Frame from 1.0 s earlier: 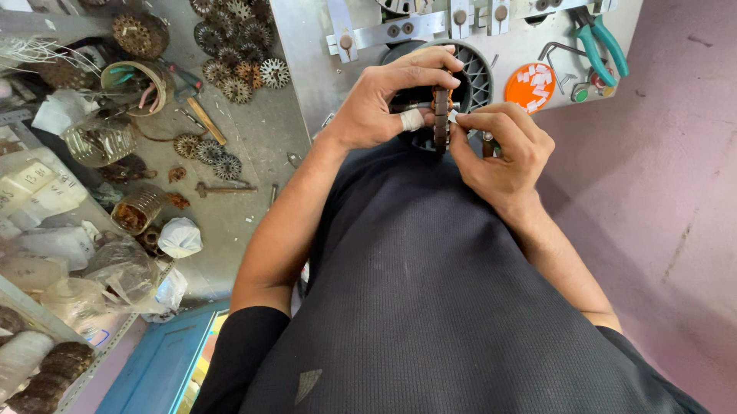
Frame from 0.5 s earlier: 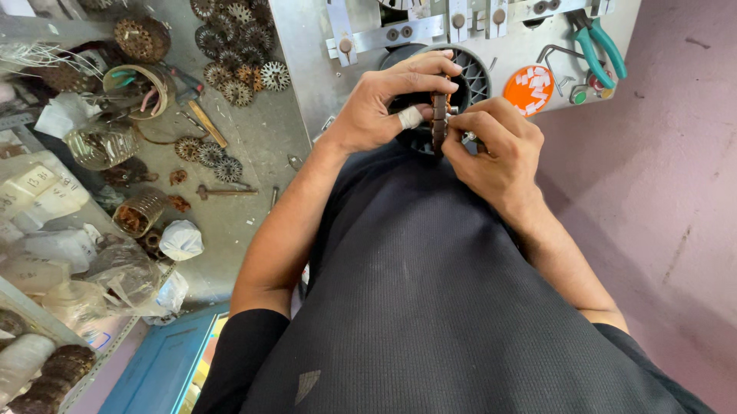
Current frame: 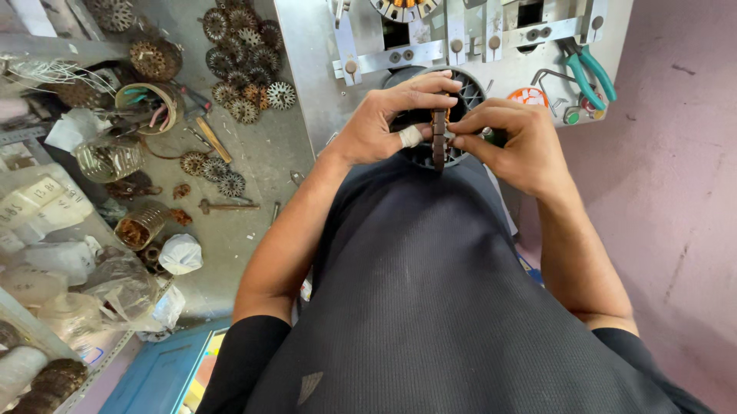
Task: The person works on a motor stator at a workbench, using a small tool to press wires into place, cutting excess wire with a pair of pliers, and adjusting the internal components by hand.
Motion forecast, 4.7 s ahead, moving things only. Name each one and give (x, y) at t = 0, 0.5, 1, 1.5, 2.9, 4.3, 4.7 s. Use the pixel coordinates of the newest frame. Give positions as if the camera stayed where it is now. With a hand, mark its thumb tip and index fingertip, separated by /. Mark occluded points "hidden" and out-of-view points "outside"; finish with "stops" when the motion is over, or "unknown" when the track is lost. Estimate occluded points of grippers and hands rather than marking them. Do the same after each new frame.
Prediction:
copper-wound motor stator: (439, 138) (439, 142) (439, 137) (438, 132) (442, 131) (440, 122) (446, 124)
small green-handled tool: (488, 135) (486, 116) (490, 118) (474, 114) (478, 148) (539, 120) (561, 117)
left hand: (426, 131)/(451, 103) (430, 140)/(450, 107) (423, 136)/(449, 102) (420, 139)/(444, 101) (427, 133)/(450, 99) (420, 124)/(446, 90) (432, 90)/(435, 48)
right hand: (458, 139)/(456, 124) (452, 138)/(456, 126) (452, 135)/(459, 121) (450, 132)/(457, 115) (460, 137)/(488, 150) (511, 116)/(550, 103) (551, 108)/(550, 97)

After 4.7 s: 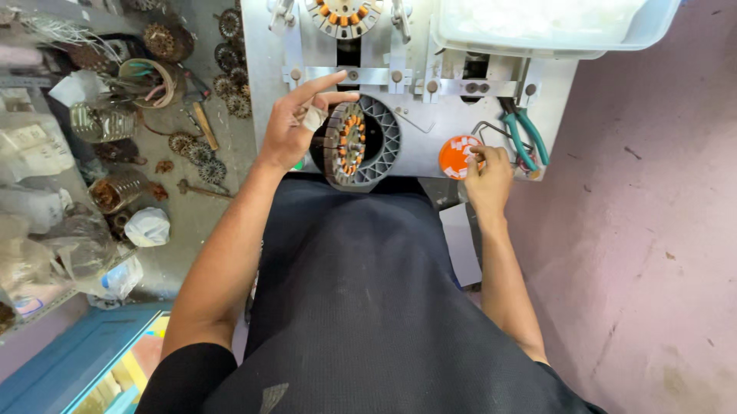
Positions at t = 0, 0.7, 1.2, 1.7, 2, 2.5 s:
copper-wound motor stator: (346, 143) (378, 147) (358, 131) (368, 137) (367, 145) (363, 121)
small green-handled tool: (480, 164) (482, 157) (483, 153) (481, 146) (483, 148) (455, 190)
left hand: (324, 107)/(340, 74) (374, 112)/(388, 94) (346, 91)/(358, 79) (360, 101)/(368, 86) (373, 121)/(378, 104) (403, 170)/(410, 155)
right hand: (473, 155)/(472, 145) (467, 145)/(471, 137) (470, 149)/(478, 142) (471, 143)/(477, 140) (473, 143)/(480, 142) (429, 173)/(434, 167)

